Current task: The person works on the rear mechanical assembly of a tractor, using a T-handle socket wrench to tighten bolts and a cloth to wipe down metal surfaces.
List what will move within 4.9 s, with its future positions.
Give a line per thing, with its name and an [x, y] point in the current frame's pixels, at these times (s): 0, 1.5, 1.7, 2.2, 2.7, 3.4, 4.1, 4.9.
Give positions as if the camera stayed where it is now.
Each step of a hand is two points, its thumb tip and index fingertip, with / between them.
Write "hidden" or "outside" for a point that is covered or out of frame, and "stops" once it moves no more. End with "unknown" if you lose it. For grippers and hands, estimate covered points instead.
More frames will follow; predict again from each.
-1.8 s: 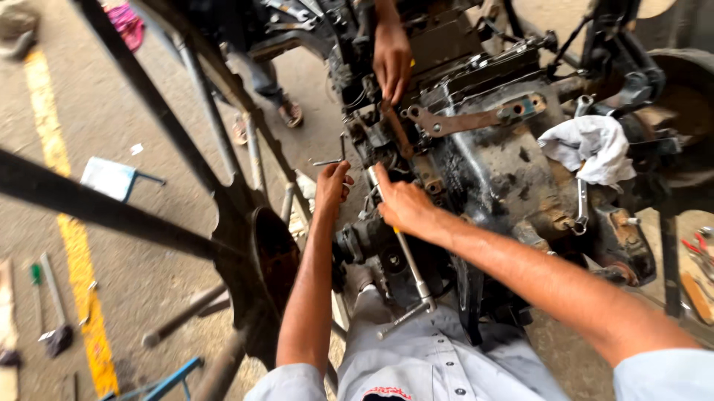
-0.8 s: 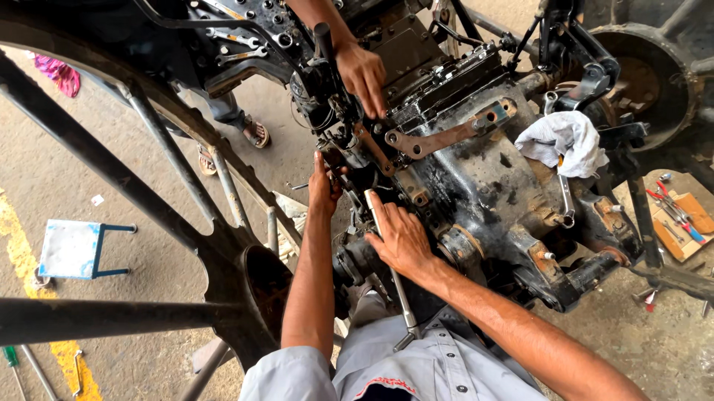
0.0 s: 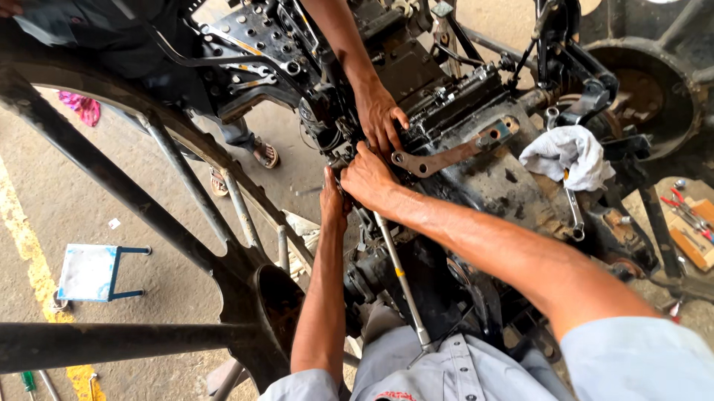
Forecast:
T-handle socket wrench: [398, 270] [398, 270] [398, 270] [398, 270] [398, 270] [416, 273] [423, 324] [647, 321]
bent black metal lever: hidden [270, 110] [268, 102] [271, 91] [309, 76] [328, 86] [301, 95] [304, 91]
left hand: [326, 168]/[344, 187] [338, 177]/[355, 178] [343, 185]/[358, 188] [377, 197]/[372, 188] [401, 205]/[388, 189] [412, 214]/[396, 198] [400, 212]/[389, 203] [399, 206]/[388, 200]
right hand: [360, 184]/[359, 174] [407, 214]/[392, 191] [417, 218]/[401, 189] [414, 218]/[410, 199] [407, 222]/[412, 211] [423, 323]/[429, 285] [445, 369]/[435, 328] outside/[688, 356]

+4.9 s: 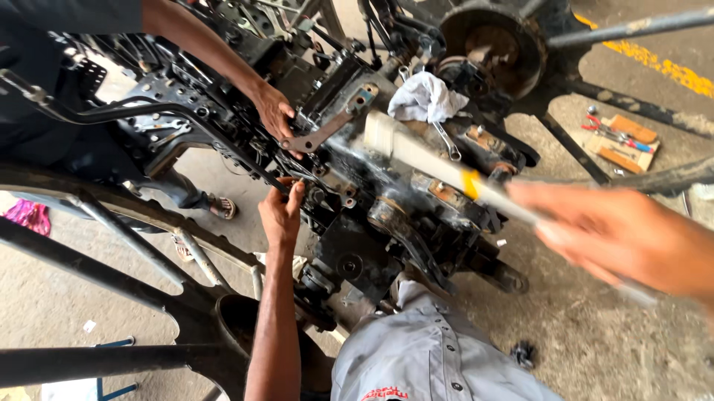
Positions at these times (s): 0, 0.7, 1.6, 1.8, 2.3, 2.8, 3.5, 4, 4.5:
T-handle socket wrench: [474, 186] [398, 99] stops
bent black metal lever: [182, 109] [190, 100] [250, 154] [244, 163] [224, 159] [220, 155] [238, 164] [234, 167] [237, 177]
left hand: [300, 182]/[296, 183] [303, 179]/[295, 181] [333, 201]/[312, 190] [334, 205]/[318, 198] [325, 195]/[308, 182] [325, 191]/[305, 181] [327, 195]/[310, 182] [325, 189]/[304, 177] [322, 187]/[299, 173]
right hand: [544, 240]/[516, 203] [412, 130]/[410, 112] [228, 161]/[226, 155] [223, 159]/[223, 162] [217, 163]/[220, 170] [210, 162]/[214, 171] [287, 170]/[282, 150] [335, 181]/[322, 183] [329, 181]/[316, 177]

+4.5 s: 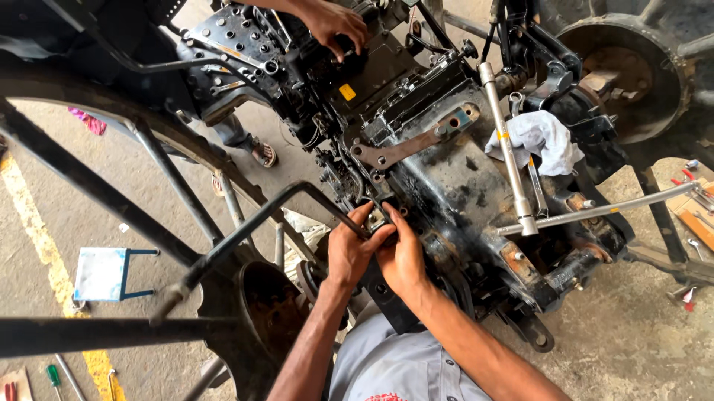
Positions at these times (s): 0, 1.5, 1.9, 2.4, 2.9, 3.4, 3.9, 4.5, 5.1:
bent black metal lever: [301, 186] [297, 147] [298, 142] [294, 131] [291, 133] [297, 129] [300, 130] [295, 134] [294, 135]
left hand: [392, 230]/[369, 202] [387, 219]/[372, 204] [384, 208]/[381, 211] [380, 206]/[378, 208] [381, 204]/[379, 206] [384, 205]/[379, 210] [384, 206]/[377, 215] [384, 208]/[380, 211] [383, 208]/[378, 208]
right hand: [398, 216]/[385, 205] [401, 214]/[385, 209] [385, 254]/[376, 254] [367, 255]/[376, 247] [385, 259]/[392, 251] [415, 217]/[417, 213] [408, 212]/[415, 207] stops

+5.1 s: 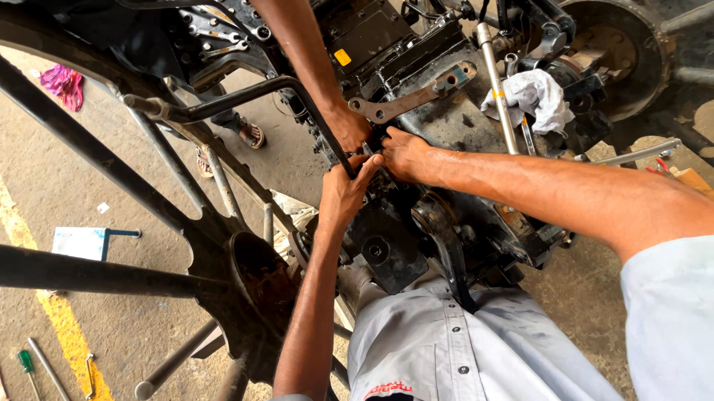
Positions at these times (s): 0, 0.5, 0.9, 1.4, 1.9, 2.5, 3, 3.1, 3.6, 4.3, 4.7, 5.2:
bent black metal lever: [290, 81] [285, 80] [296, 89] [307, 84] [302, 81] [309, 71] [303, 72] [303, 74] [310, 72] [311, 75] [311, 78] [307, 82]
left hand: [379, 157]/[373, 162] [387, 184]/[369, 159] [389, 198]/[376, 167] [387, 169]/[372, 174] [387, 165]/[374, 165] [390, 161]/[376, 163] [387, 159]/[375, 160] [387, 159]/[376, 159] [391, 160]/[377, 161] stops
right hand: [403, 171]/[406, 163] [399, 170]/[406, 167] [397, 182]/[404, 172] [406, 174]/[415, 170] [403, 175]/[408, 173] [402, 179]/[415, 181] [414, 178]/[420, 177] [415, 178]/[421, 176] [419, 176]/[423, 172] [415, 178]/[421, 174] [410, 179]/[418, 175] [407, 177]/[415, 174]

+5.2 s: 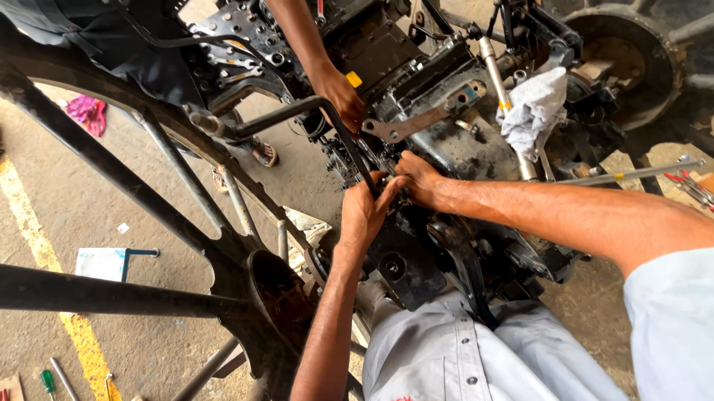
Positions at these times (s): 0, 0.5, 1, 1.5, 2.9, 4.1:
bent black metal lever: [321, 101] [319, 100] [319, 97] [313, 93] [344, 115] [344, 115]
left hand: [403, 180]/[388, 183] [400, 179]/[386, 186] [401, 175]/[386, 186] [402, 174]/[382, 173] [408, 266]/[404, 258] [407, 273]/[400, 256]
right hand: [418, 191]/[427, 188] [418, 189]/[429, 188] [416, 187]/[425, 185] [426, 193]/[421, 183] [417, 273]/[415, 261] [553, 158]/[557, 139]

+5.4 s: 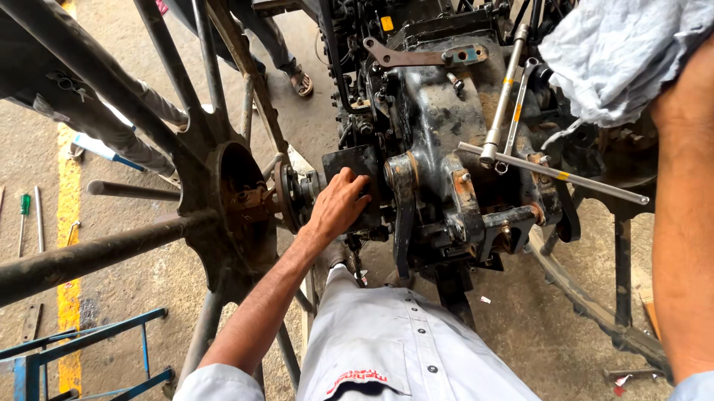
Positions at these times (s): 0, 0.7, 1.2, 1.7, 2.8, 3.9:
white cloth: [623, 58] [436, 150] [441, 180] [440, 194] [446, 131] [539, 112]
left hand: [368, 199]/[365, 180] [412, 142]/[465, 73] [447, 128]/[463, 77] [458, 109]/[460, 32] [458, 72]/[465, 84] [540, 65]/[548, 57]
right hand: [651, 40]/[647, 27] [442, 164]/[435, 138] [428, 179]/[420, 151] [465, 183]/[460, 147] [608, 184]/[518, 161] [532, 143]/[534, 121]

